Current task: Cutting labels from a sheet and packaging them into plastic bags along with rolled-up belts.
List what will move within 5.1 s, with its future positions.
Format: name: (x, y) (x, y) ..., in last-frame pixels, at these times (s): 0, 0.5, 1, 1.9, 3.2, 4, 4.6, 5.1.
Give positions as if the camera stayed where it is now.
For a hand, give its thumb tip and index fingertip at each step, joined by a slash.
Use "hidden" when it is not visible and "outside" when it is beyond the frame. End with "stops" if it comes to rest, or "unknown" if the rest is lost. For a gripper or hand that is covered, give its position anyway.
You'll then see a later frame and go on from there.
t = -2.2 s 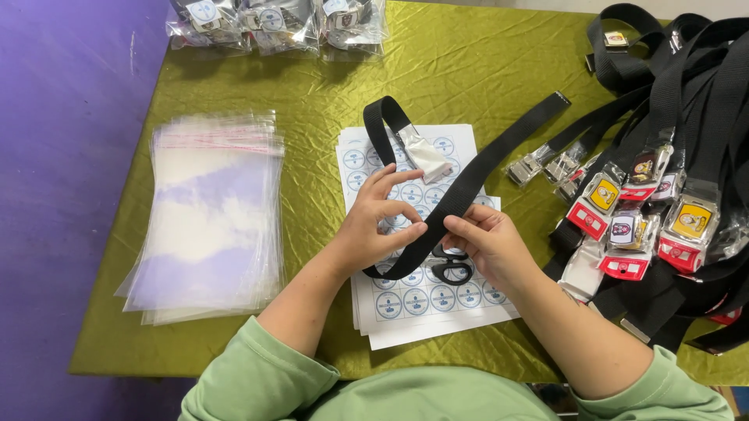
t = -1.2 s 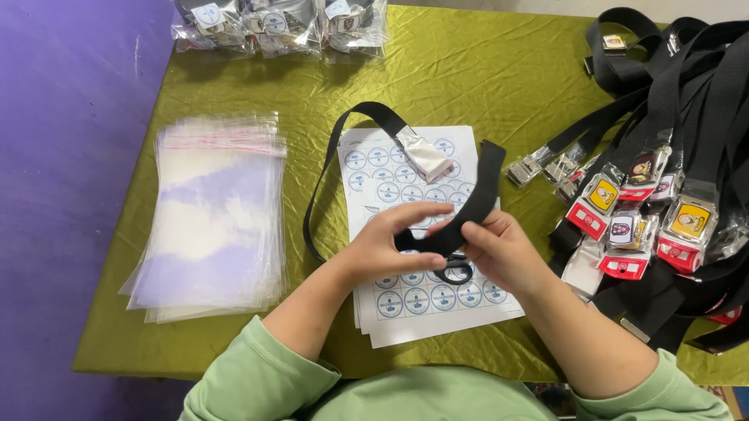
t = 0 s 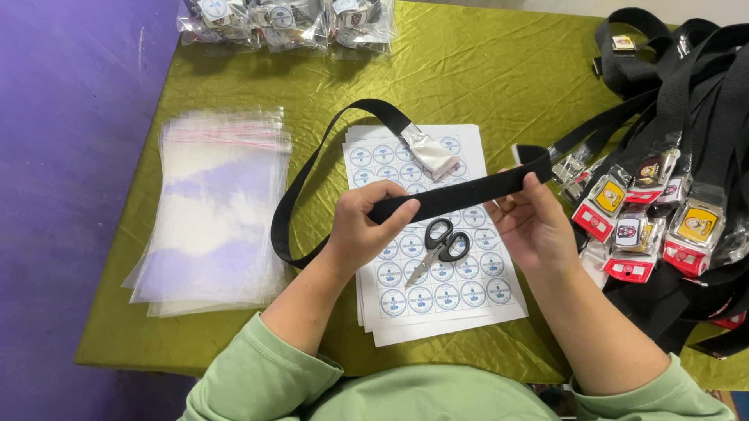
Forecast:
black belt with wrapped metal buckle: (384, 210) (385, 205) (389, 202) (352, 228) (411, 218) (402, 215) (407, 219) (414, 217)
left hand: (414, 202)/(412, 203) (406, 189)/(408, 189) (409, 192)/(412, 188) (441, 232)/(445, 223) (429, 216)/(431, 197) (427, 207)/(431, 191) (430, 211)/(432, 200) (432, 209)/(438, 194)
right hand: (532, 178)/(519, 178) (546, 168)/(534, 168) (445, 225)/(451, 194) (533, 167)/(532, 154) (480, 215)/(450, 195) (503, 197)/(492, 165) (488, 194)/(492, 178) (478, 200)/(473, 197)

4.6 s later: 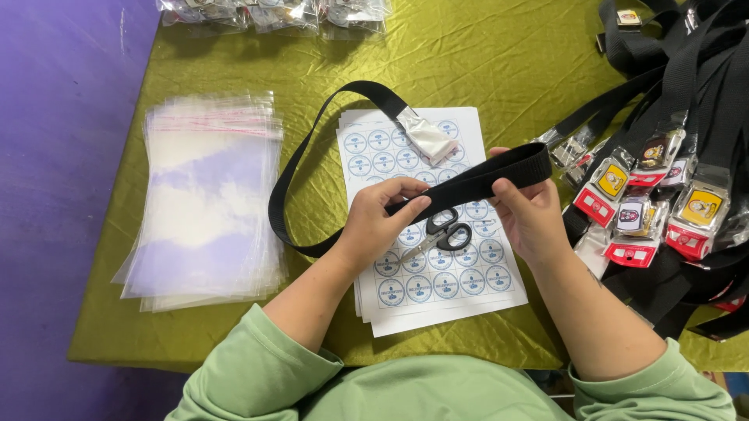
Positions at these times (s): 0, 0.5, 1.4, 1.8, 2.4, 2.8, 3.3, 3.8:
black belt with wrapped metal buckle: (404, 208) (411, 205) (414, 215) (418, 220) (405, 182) (408, 180) (398, 191) (426, 251)
left hand: (427, 199)/(429, 187) (429, 197)/(435, 181) (440, 210)/(438, 200) (445, 219)/(446, 207) (439, 211)/(437, 197) (439, 218)/(440, 203) (402, 202)/(385, 175) (445, 235)/(436, 187)
right hand: (487, 180)/(491, 164) (477, 186)/(472, 184) (476, 189)/(465, 195) (467, 189)/(460, 188) (461, 194)/(455, 185) (448, 214)/(447, 177) (498, 189)/(479, 161) (466, 192)/(455, 182)

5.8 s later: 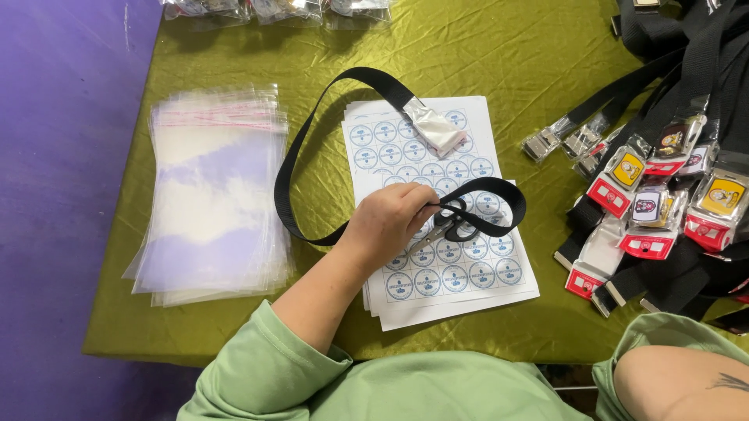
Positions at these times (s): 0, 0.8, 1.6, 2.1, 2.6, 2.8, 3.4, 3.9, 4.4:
black belt with wrapped metal buckle: (442, 203) (418, 199) (418, 196) (420, 209) (434, 186) (447, 194) (440, 213) (449, 180) (430, 176)
left hand: (432, 203)/(434, 203) (436, 198)/(442, 175) (428, 190)/(432, 183) (448, 203)/(443, 194) (430, 189)/(423, 189) (442, 200)/(435, 201) (461, 224)/(456, 204) (442, 203)/(428, 198) (409, 185)/(415, 166)
right hand: outside (488, 187)/(487, 160) (534, 155)/(531, 159) (531, 152)/(529, 158) (479, 181)/(500, 151) (448, 211)/(449, 188) (466, 204)/(477, 193) (513, 173)/(520, 166) (477, 197)/(478, 157)

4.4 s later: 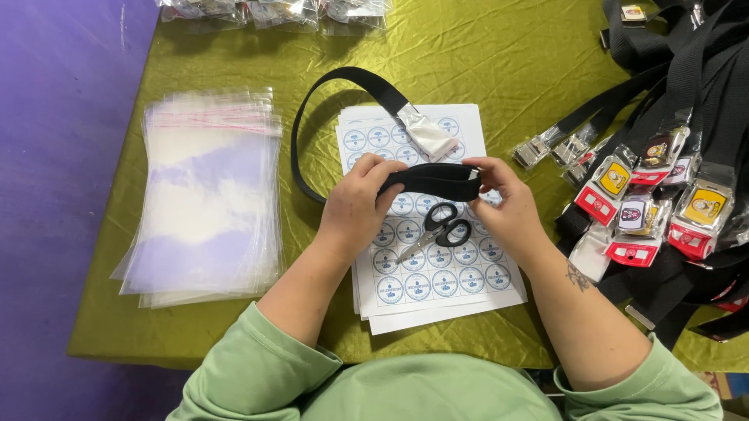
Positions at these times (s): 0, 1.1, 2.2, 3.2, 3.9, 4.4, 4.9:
black belt with wrapped metal buckle: (419, 179) (414, 192) (390, 180) (392, 188) (398, 200) (389, 219) (403, 196)
left hand: (399, 187)/(405, 169) (400, 198)/(402, 185) (446, 229)/(440, 195) (375, 150)/(409, 163) (412, 168)/(439, 184) (383, 167)/(405, 164) (374, 170)/(395, 181)
right hand: (466, 201)/(466, 161) (463, 202)/(454, 159) (419, 237)/(429, 200) (416, 243)/(404, 228) (418, 225)/(408, 201) (420, 246)/(391, 245) (426, 226)/(415, 216)

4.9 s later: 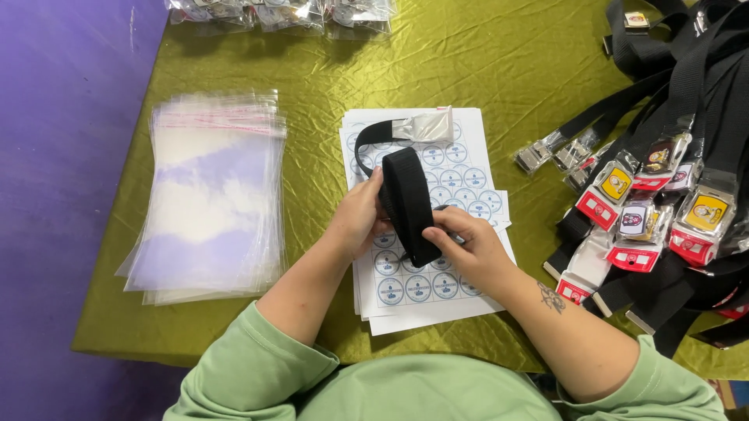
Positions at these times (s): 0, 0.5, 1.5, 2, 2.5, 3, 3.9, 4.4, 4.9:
black belt with wrapped metal buckle: (406, 199) (405, 205) (416, 217) (412, 159) (394, 198) (387, 208) (430, 182) (420, 195) (413, 186)
left hand: (378, 172)/(399, 183) (411, 182)/(410, 176) (400, 222)/(402, 211) (403, 185)/(392, 164) (358, 168)/(389, 164) (363, 162)/(371, 163) (429, 201)/(429, 172) (400, 202)/(418, 182) (382, 219)/(398, 174)
right hand: (429, 228)/(418, 219) (426, 233)/(422, 205) (450, 202)/(444, 203) (483, 177)/(491, 175) (417, 241)/(424, 204) (436, 228)/(417, 203) (424, 230)/(433, 192) (446, 203)/(447, 184) (449, 204)/(446, 195)

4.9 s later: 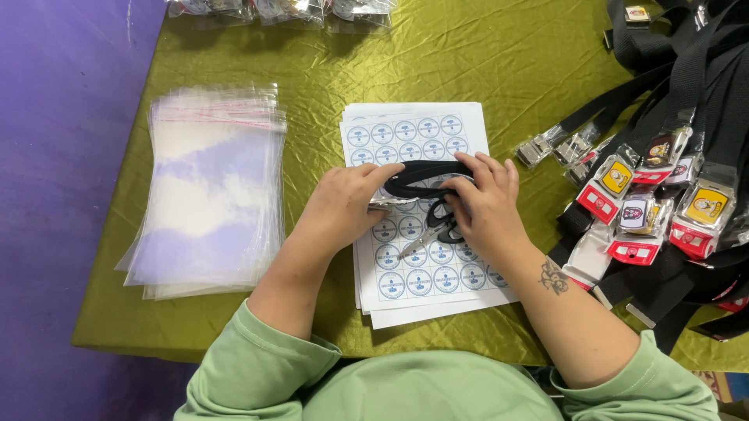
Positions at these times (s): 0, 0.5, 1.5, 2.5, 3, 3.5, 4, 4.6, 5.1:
black belt with wrapped metal buckle: (412, 180) (420, 174) (422, 176) (452, 157) (464, 146) (461, 155) (466, 148) (454, 175) (442, 186)
clear plastic bag: (211, 187) (211, 187) (203, 187) (334, 144) (338, 141) (337, 137) (333, 131) (343, 102) (339, 104)
left hand: (381, 213)/(397, 169) (379, 201)/(396, 165) (281, 154)/(281, 147) (412, 212)/(404, 189) (393, 197)/(402, 189) (397, 189)/(395, 173) (370, 175)/(380, 154) (369, 171)/(365, 123) (367, 168)/(384, 124)
right hand: (447, 198)/(445, 189) (435, 202)/(436, 192) (432, 203)/(431, 183) (455, 186)/(467, 175) (473, 172)/(483, 170) (470, 183)/(475, 167) (480, 173)/(480, 164) (472, 196)/(461, 196) (456, 197)/(448, 195)

